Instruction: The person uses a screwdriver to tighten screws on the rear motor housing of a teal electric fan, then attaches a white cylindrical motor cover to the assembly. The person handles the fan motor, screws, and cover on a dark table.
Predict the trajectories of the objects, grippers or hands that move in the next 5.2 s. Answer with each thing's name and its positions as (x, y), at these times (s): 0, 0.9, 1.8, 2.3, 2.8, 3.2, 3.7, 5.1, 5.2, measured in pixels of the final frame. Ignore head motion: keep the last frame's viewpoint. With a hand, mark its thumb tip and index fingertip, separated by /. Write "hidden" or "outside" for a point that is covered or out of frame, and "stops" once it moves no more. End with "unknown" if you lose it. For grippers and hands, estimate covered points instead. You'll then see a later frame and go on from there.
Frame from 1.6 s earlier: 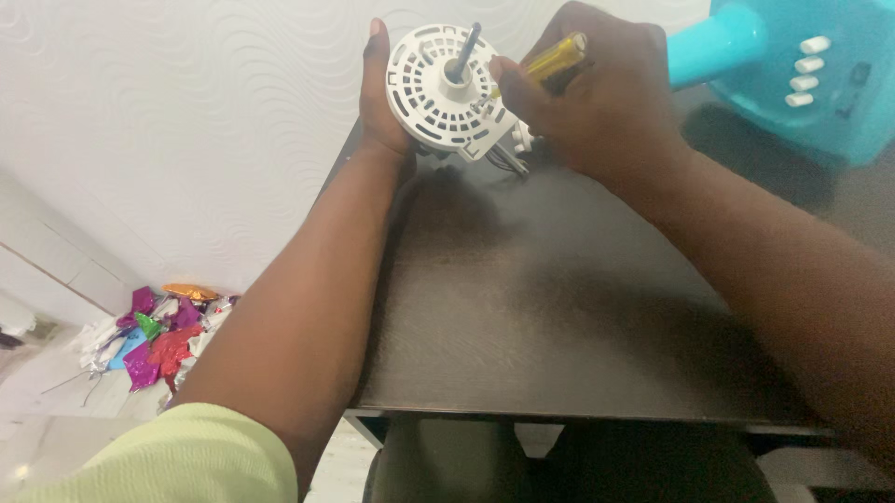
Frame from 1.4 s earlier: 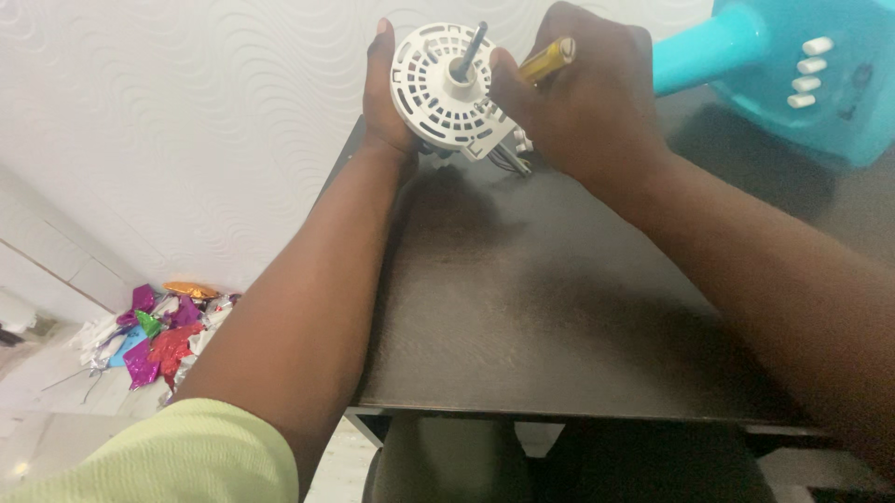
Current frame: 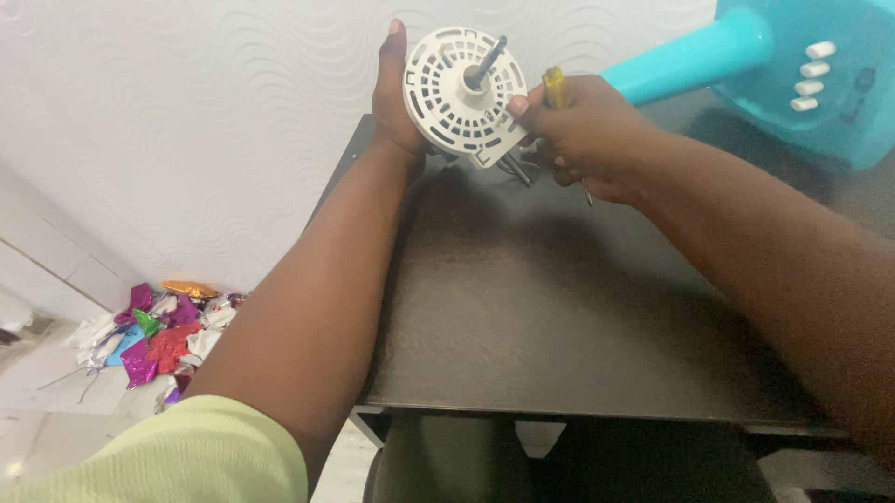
fan motor with white round vented cover: (466, 92) (468, 96) (467, 96) (465, 91) (476, 94) (485, 90) (486, 91) (482, 96) (480, 96)
yellow-handled screwdriver: (559, 103) (559, 105) (562, 100) (563, 177) (581, 223) stops
left hand: (386, 29)/(460, 45) (392, 27)/(466, 49) (387, 29)/(463, 52) (386, 28)/(460, 53) (414, 35)/(465, 84) (354, 24)/(398, 55) (336, 146)/(338, 155) (357, 205)/(348, 204) (360, 205)/(351, 204)
right hand: (510, 104)/(516, 125) (515, 108)/(518, 129) (514, 102)/(513, 99) (504, 101)/(496, 155) (503, 102)/(504, 162) (511, 100)/(511, 157) stops

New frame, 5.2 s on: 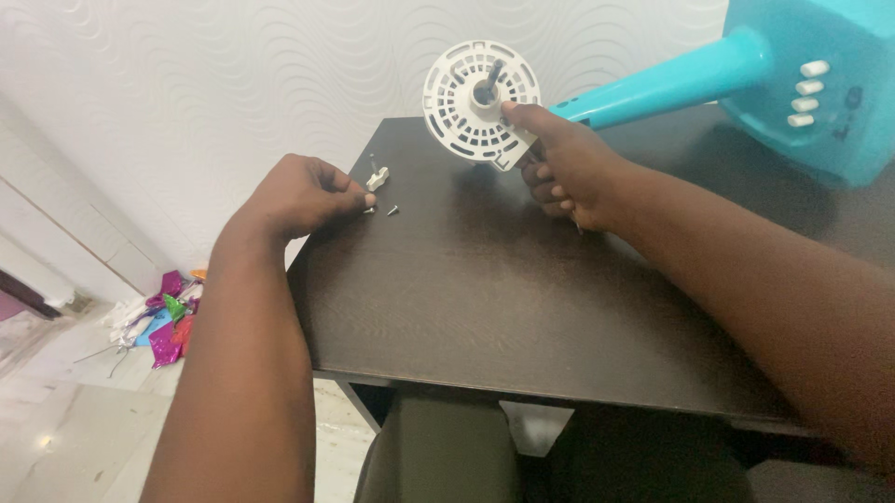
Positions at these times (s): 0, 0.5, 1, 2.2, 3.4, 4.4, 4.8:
fan motor with white round vented cover: (481, 102) (482, 102) (476, 106) (470, 120) stops
yellow-handled screwdriver: (578, 226) (578, 225) hidden (538, 121) (538, 123) (533, 129) (535, 130)
small metal screw: (371, 204) (377, 178) (386, 146) (444, 105) stops
left hand: (367, 202)/(360, 201) (372, 187)/(358, 189) (383, 141)/(375, 139) (442, 116)/(438, 110) (437, 119)/(433, 108) (442, 115)/(434, 107) (439, 112)/(431, 108)
right hand: (505, 110)/(512, 160) (506, 109)/(514, 161) (504, 111)/(511, 159) (496, 115)/(501, 173) (493, 114)/(501, 177) (486, 121)/(496, 169) (485, 121)/(499, 172)

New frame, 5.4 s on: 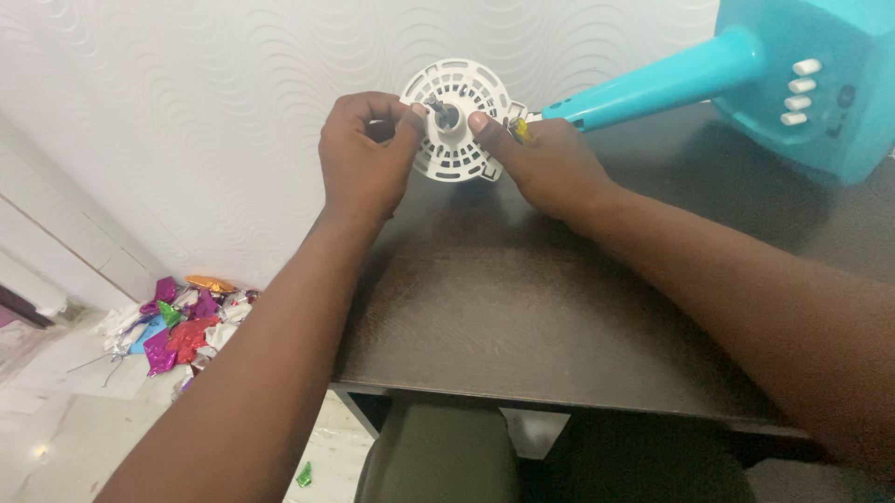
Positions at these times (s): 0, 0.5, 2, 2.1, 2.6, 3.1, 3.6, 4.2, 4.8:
fan motor with white round vented cover: (456, 120) (456, 121) (451, 140) (451, 142) (452, 143) (454, 143) (453, 144) (453, 152) (465, 150)
yellow-handled screwdriver: (522, 131) (522, 134) (512, 146) (510, 149) (512, 148) (514, 147) (513, 148) (514, 157) (524, 155)
small metal screw: (425, 109) (424, 113) hidden hidden hidden hidden (403, 232) hidden hidden
left hand: (418, 112)/(403, 116) (422, 116)/(412, 121) (421, 139)/(416, 157) (418, 139)/(414, 158) (419, 139)/(415, 163) (418, 140)/(415, 159) (419, 142)/(419, 161) (393, 275)/(371, 271) (396, 216)/(378, 225)
right hand: (474, 124)/(494, 176) (474, 125)/(497, 178) (467, 147)/(505, 180) (465, 150)/(507, 178) (466, 149)/(514, 179) (469, 148)/(512, 179) (467, 149)/(513, 180) (466, 160)/(503, 166) (483, 163)/(519, 173)

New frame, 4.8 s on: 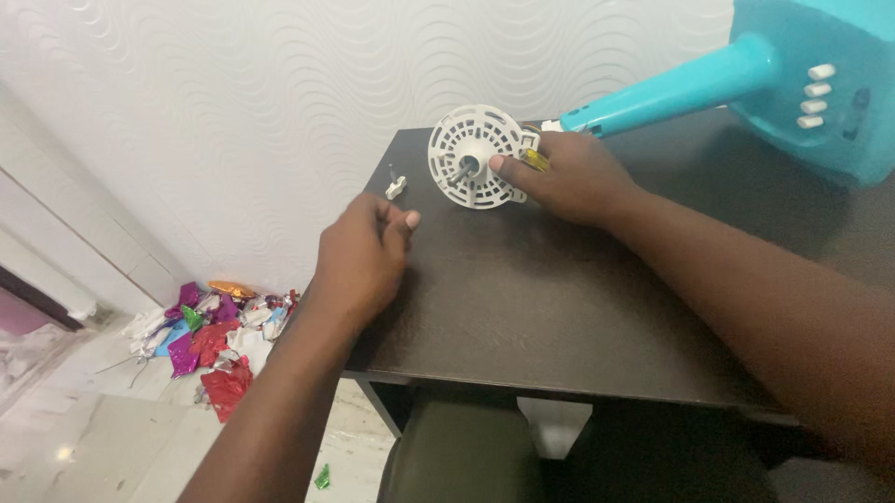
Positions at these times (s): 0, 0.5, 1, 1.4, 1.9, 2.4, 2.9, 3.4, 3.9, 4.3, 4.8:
fan motor with white round vented cover: (478, 156) (481, 159) (489, 169) (489, 169) (493, 157) (491, 129) (488, 117) (480, 108) (483, 111) (485, 111) (494, 112)
yellow-handled screwdriver: (536, 159) (544, 148) (549, 130) (548, 127) (566, 111) (577, 109) (559, 121) (535, 146) (539, 146) (547, 135) (554, 131)
small metal screw: hidden (452, 123) (515, 110) (507, 102) (510, 107) (513, 113) (516, 118) hidden hidden hidden hidden
left hand: (414, 220)/(396, 229) (451, 128)/(440, 125) (511, 125)/(497, 117) (516, 116)/(496, 111) (500, 130)/(490, 134) (470, 91)/(495, 112) (471, 92)/(472, 115) (449, 81)/(464, 107) (422, 75)/(455, 118) (427, 76)/(450, 109) (436, 75)/(457, 118)
right hand: (496, 168)/(530, 177) (502, 155)/(536, 136) (509, 126)/(509, 92) (511, 116)/(510, 93) (537, 104)/(540, 95) (539, 103)/(546, 96) (520, 125)/(529, 116) (508, 148)/(520, 140) (503, 152)/(519, 156) (509, 141)/(519, 146) (515, 134)/(519, 153)

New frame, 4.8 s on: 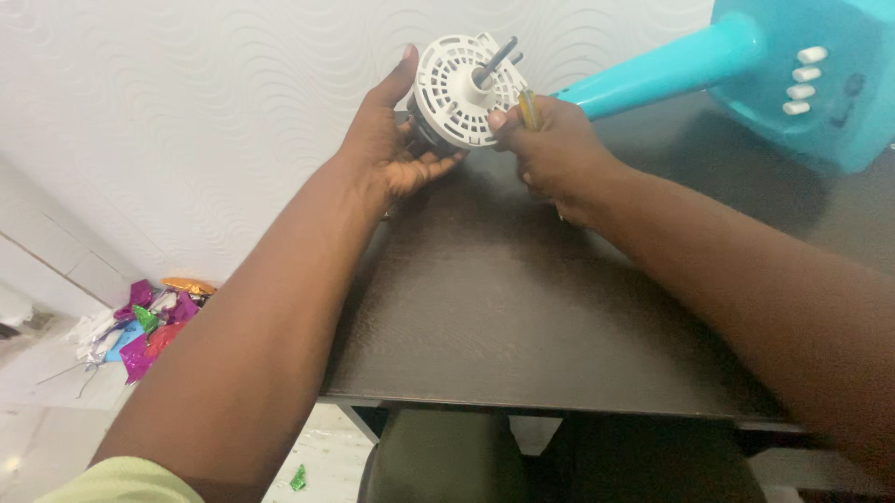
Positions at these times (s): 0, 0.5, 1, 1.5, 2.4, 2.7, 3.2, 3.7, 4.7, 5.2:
fan motor with white round vented cover: (467, 92) (466, 92) (462, 91) (477, 101) (484, 86) (487, 87) (487, 88) (482, 89) (459, 105) (457, 104)
yellow-handled screwdriver: (530, 115) (533, 114) (537, 109) (519, 107) (510, 118) (508, 117) (504, 119) (525, 107) (520, 96) (522, 98)
small metal screw: hidden hidden hidden hidden hidden hidden hidden (481, 114) (446, 116) (447, 117)
left hand: (404, 49)/(428, 99) (409, 44)/(423, 92) (417, 51)/(427, 94) (438, 77)/(460, 97) (448, 74)/(466, 95) (453, 75)/(473, 93) (452, 76)/(475, 93) (445, 80)/(467, 99) (418, 82)/(434, 100) (418, 85)/(434, 102)
right hand: (490, 116)/(493, 138) (484, 117)/(490, 137) (491, 119)/(506, 126) (478, 125)/(488, 116) (497, 113)/(501, 91) (497, 111)/(504, 91) (495, 112)/(496, 98) (500, 104)/(501, 92) (499, 99)/(508, 92) (500, 96)/(511, 92)

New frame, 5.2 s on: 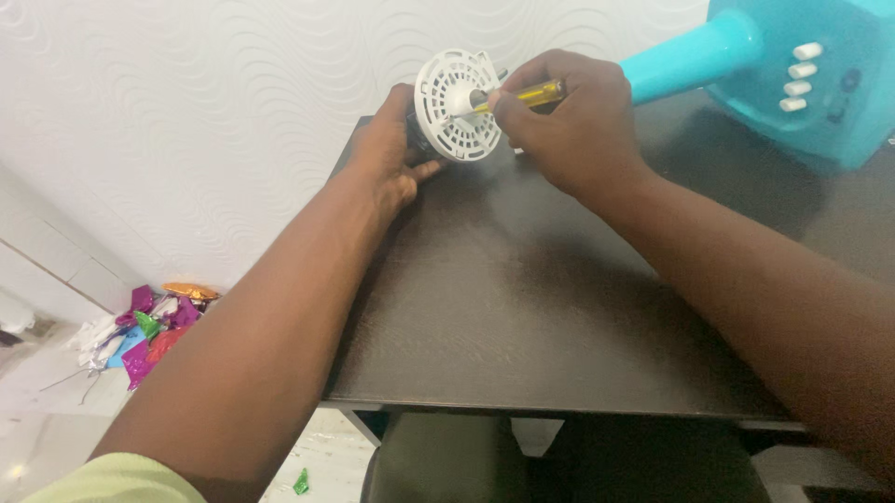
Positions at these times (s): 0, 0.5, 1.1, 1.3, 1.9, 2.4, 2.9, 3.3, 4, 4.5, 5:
yellow-handled screwdriver: (520, 98) (518, 96) (507, 104) (510, 93) (510, 108) (510, 100) (509, 96) (511, 100) (509, 95) (517, 98) (503, 113)
right hand: (499, 96)/(509, 92) (491, 98)/(510, 85) (507, 92)/(541, 99) (504, 95)/(530, 81) (494, 98)/(534, 110) (492, 99)/(527, 104) (493, 96)/(529, 90) (509, 99)/(536, 85) (515, 103)/(523, 78) (494, 88)/(523, 71) (502, 105)/(540, 126)

